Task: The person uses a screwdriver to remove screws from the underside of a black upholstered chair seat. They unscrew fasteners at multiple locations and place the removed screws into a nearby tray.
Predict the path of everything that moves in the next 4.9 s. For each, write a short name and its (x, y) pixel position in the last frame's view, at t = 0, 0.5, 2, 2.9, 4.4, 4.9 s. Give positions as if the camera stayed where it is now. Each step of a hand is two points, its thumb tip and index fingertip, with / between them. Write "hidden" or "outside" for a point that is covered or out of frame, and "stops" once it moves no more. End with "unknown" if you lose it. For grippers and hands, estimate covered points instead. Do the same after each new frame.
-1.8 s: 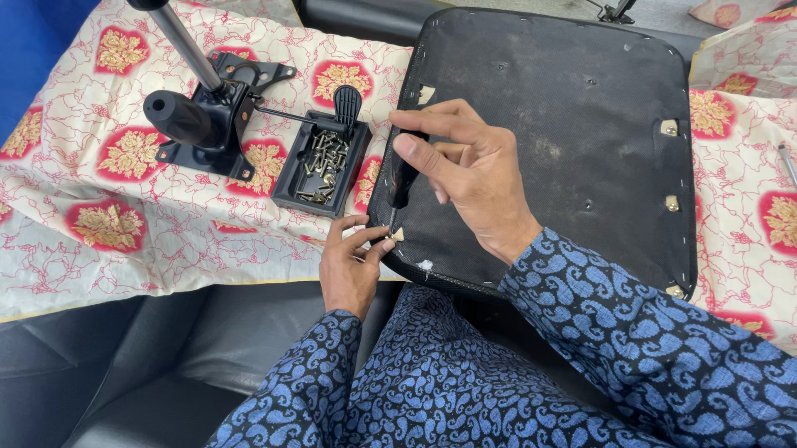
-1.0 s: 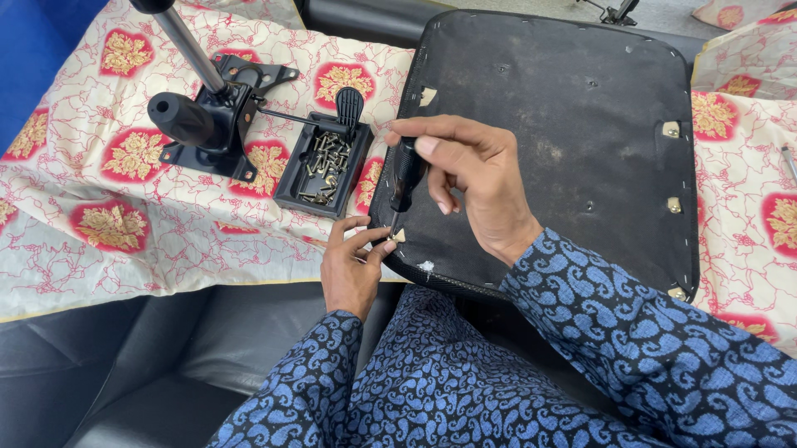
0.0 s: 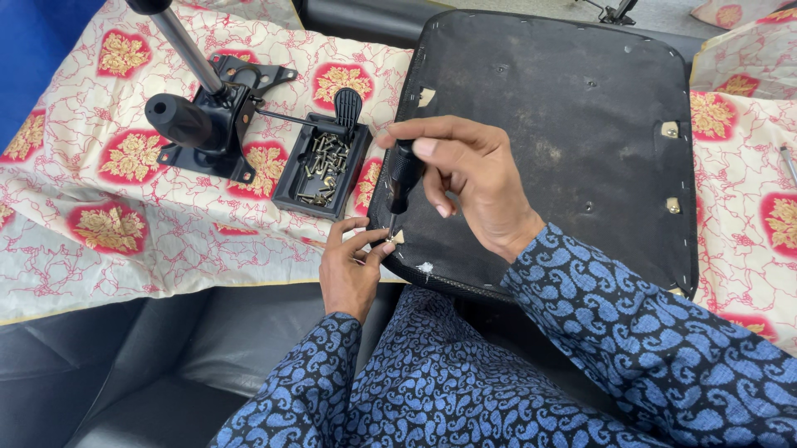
right hand: (424, 144)/(396, 135) (426, 139)/(397, 132) (412, 153)/(388, 130) (398, 154)/(384, 117) (402, 157)/(383, 133) (415, 158)/(389, 139)

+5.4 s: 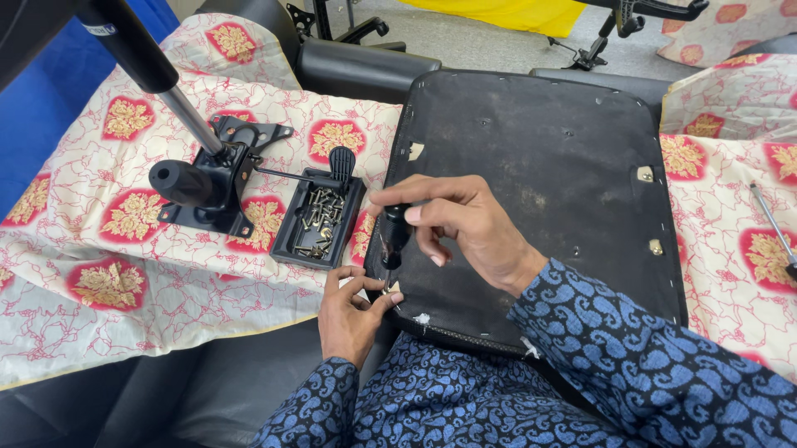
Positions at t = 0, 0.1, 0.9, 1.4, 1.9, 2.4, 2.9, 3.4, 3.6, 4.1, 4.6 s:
right hand: (408, 217)/(381, 201) (402, 209)/(383, 200) (406, 212)/(379, 199) (393, 217)/(378, 204) (383, 213)/(372, 196) (397, 209)/(378, 198) (404, 205)/(375, 195) (398, 207)/(379, 195) (396, 208)/(376, 191) (398, 204)/(377, 187) (407, 193)/(376, 184)

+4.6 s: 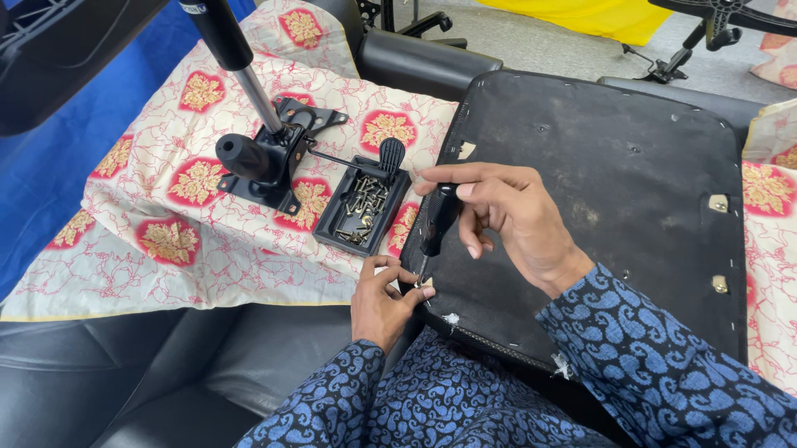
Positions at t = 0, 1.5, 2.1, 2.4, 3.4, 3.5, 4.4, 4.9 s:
black-handled screwdriver: (435, 230) (434, 230) (527, 216) (528, 224) stops
left hand: (431, 293)/(414, 284) (431, 292)/(415, 283) (430, 292)/(417, 280) (429, 292)/(416, 280) (417, 294)/(401, 277) stops
right hand: (455, 186)/(425, 174) (441, 202)/(431, 170) (591, 184)/(592, 178) (570, 203)/(607, 190) (417, 292)/(410, 285) (410, 291)/(412, 282) (409, 286)/(408, 277) (408, 287)/(399, 276)

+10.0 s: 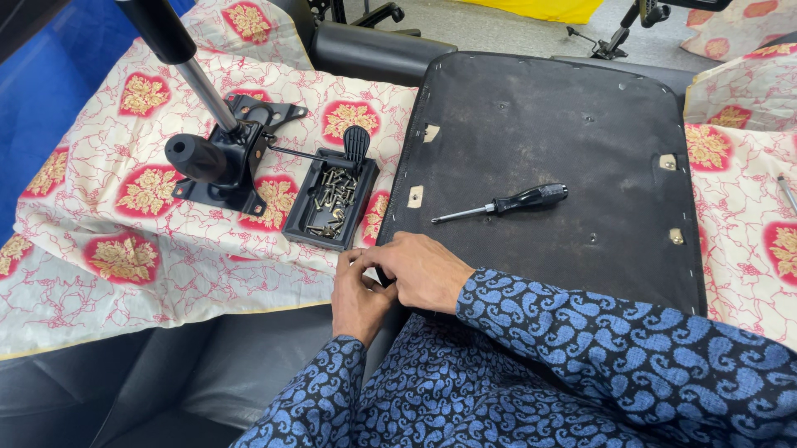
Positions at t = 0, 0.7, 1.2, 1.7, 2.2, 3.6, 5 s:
black-handled screwdriver: (501, 205) (501, 205) (501, 205) (501, 205) (501, 205) (501, 205) (523, 193)
left hand: (399, 285)/(382, 266) (400, 286)/(379, 266) (403, 286)/(384, 267) (404, 284)/(384, 263) (404, 284)/(384, 265) (407, 282)/(384, 262) (418, 263)/(400, 248)
right hand: (401, 282)/(369, 270) (402, 282)/(366, 260) (399, 281)/(364, 267) (397, 281)/(369, 263) (404, 284)/(371, 277) (394, 276)/(367, 267) (551, 224)/(559, 195)

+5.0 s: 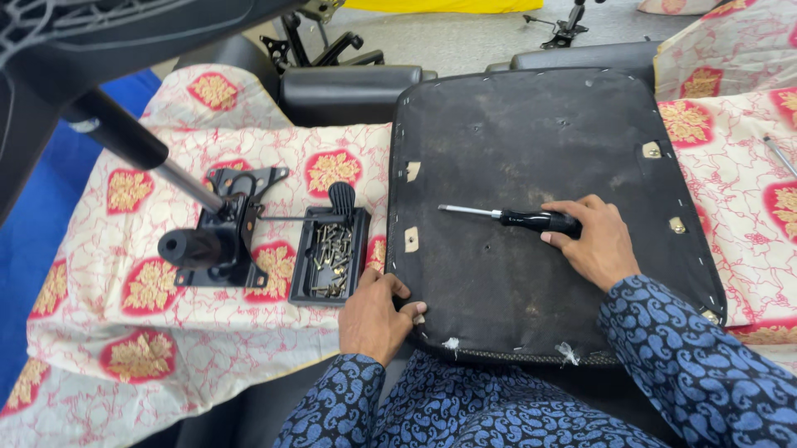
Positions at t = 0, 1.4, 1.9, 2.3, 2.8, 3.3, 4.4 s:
black-handled screwdriver: (511, 218) (548, 198) (555, 207) (593, 224) (665, 233) (678, 229) (739, 83)
left hand: (423, 310)/(401, 298) (448, 298)/(427, 272) (448, 294)/(426, 271) (448, 293)/(428, 270) (445, 299)/(425, 276) (441, 298)/(420, 274) (637, 220)/(642, 141)
right hand: (545, 238)/(546, 207) (552, 233)/(570, 220) (564, 236)/(573, 228) (613, 246)/(613, 254) (698, 219)/(687, 220) (673, 216)/(740, 185) (735, 72)/(782, 47)

